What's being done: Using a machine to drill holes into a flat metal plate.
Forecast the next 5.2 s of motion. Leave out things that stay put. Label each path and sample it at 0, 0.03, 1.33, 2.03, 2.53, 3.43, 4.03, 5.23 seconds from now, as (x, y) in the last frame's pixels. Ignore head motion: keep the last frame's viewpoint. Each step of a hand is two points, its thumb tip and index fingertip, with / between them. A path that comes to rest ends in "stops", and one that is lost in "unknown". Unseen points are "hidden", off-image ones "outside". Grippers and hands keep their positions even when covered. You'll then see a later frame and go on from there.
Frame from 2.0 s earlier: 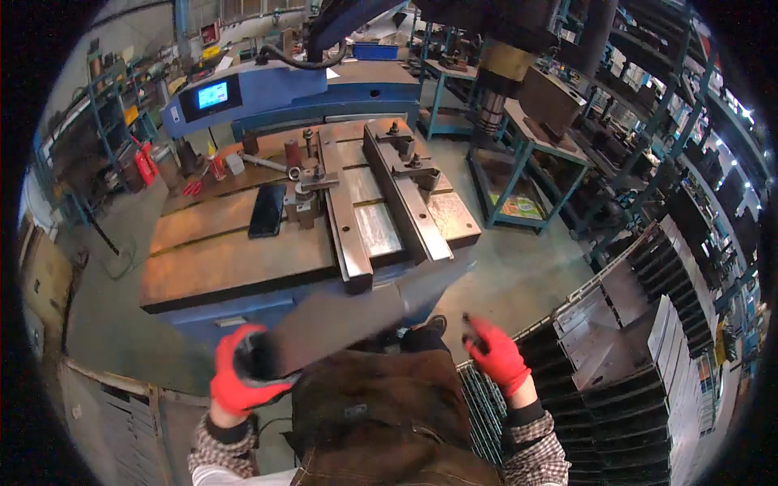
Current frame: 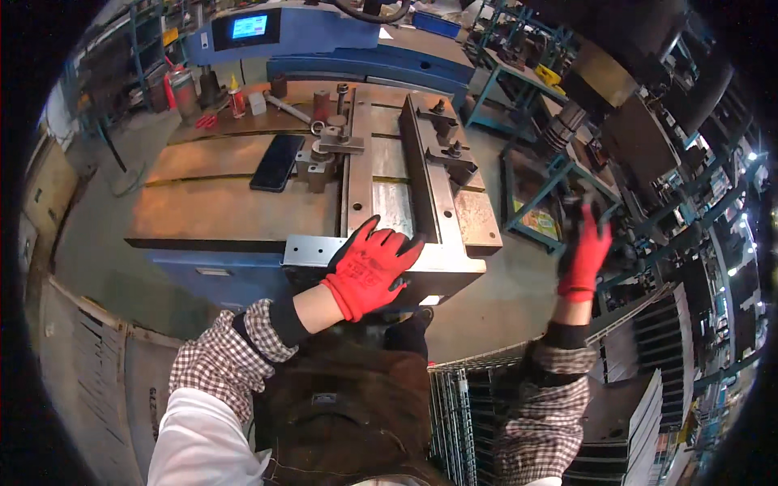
drilling machine head: (614, 58) (614, 58) (607, 74) (542, 118) (516, 115) (514, 135) (513, 133) (516, 142)
left hand: (398, 285)/(418, 239) (397, 285)/(418, 239) (410, 282)/(423, 238) (412, 276)/(421, 235) (417, 274)/(428, 233) stops
right hand: (569, 212)/(573, 194) (593, 206)/(595, 189) unknown

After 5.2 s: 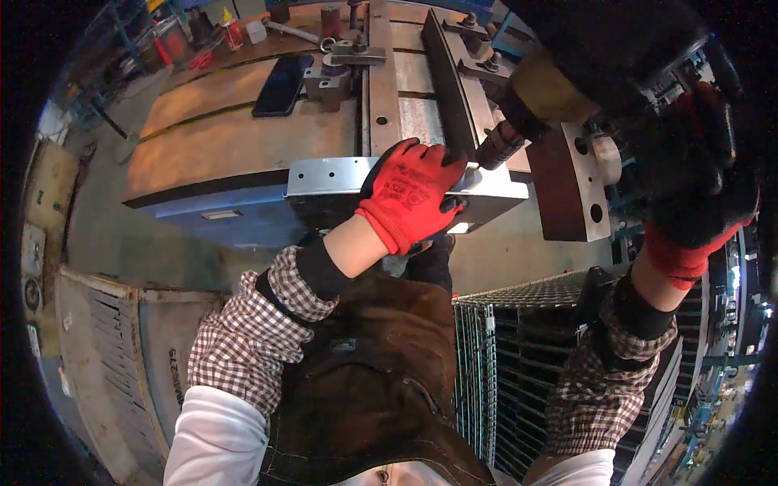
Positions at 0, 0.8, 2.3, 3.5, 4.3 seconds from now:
flanged metal plate: (405, 194) (405, 192) (414, 188) (404, 180) (403, 176)
drilling machine head: (577, 67) (582, 62) (597, 55) stops
left hand: (449, 204)/(462, 158) (456, 201)/(466, 156) (469, 203)/(476, 158) (460, 204)/(467, 150) (447, 198)/(463, 146)
right hand: (720, 144)/(709, 94) (713, 135)/(690, 84) (661, 181)/(673, 153) (509, 170)/(508, 157) (498, 169)/(506, 149)

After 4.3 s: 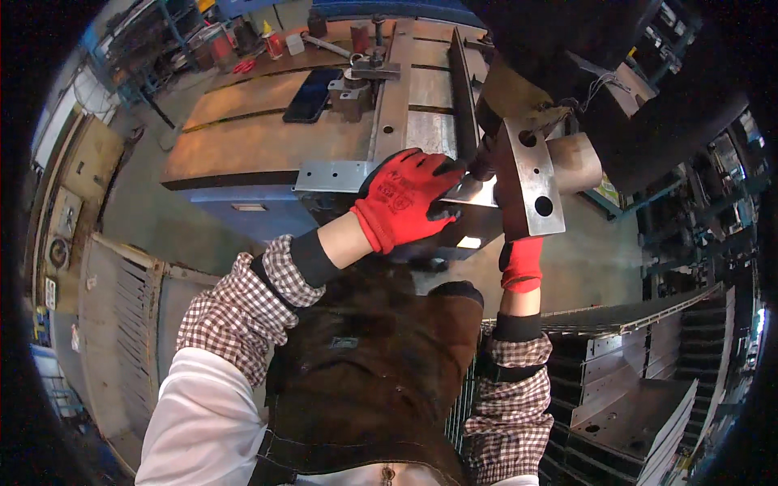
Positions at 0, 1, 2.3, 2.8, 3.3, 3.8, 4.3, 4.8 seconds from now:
drilling machine head: (553, 67) (553, 67) (551, 46) (575, 12) outside outside (370, 2) (354, 26)
left hand: (444, 220)/(459, 171) (454, 217)/(463, 171) (453, 216)/(462, 172) (454, 215)/(462, 172) (461, 215)/(466, 176) (468, 212)/(473, 179) (465, 207)/(469, 173) (461, 204)/(464, 170)
right hand: (502, 196)/(514, 177) (507, 189)/(511, 181) (622, 87)/(706, 63) unknown

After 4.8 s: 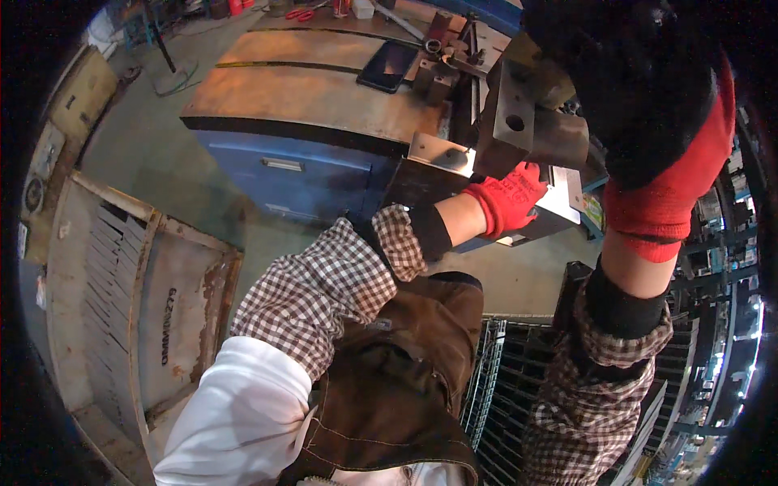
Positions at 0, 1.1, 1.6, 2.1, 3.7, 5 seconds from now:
drilling machine head: (553, 63) (551, 77) (553, 82) (551, 83) (527, 76) (527, 76)
right hand: (651, 59)/(657, 30) (677, 89)/(676, 56) (670, 98)/(668, 63) (665, 99)/(660, 63) (570, 116)/(560, 108) (557, 110)/(562, 99)

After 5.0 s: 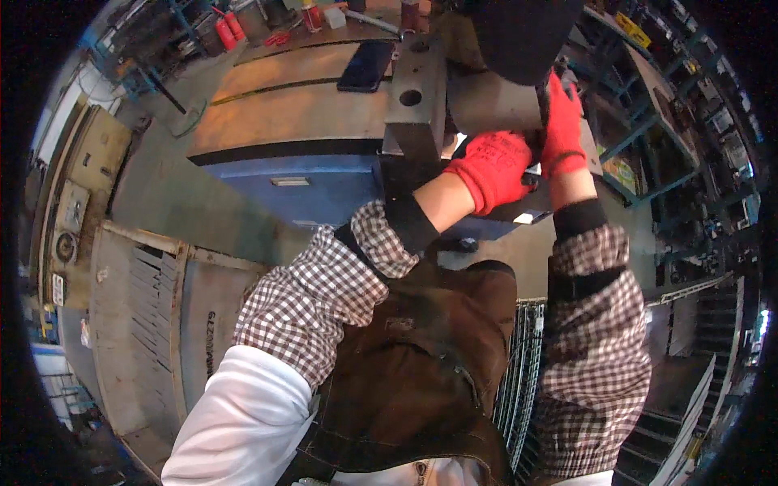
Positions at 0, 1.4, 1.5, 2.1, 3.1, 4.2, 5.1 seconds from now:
flanged metal plate: (470, 173) (470, 178) (470, 177) (471, 177) (480, 173) (507, 203) (465, 170)
drilling machine head: (486, 43) (474, 33) (472, 32) (475, 33) outside stops
left hand: (530, 185)/(524, 154) (530, 182)/(534, 154) (531, 181)/(535, 152) (530, 187)/(531, 158) (520, 187)/(532, 142) (399, 230)/(417, 216) (522, 222)/(533, 154)
right hand: (538, 69)/(542, 57) (573, 9)/outside (577, 9)/outside (582, 2)/outside unknown

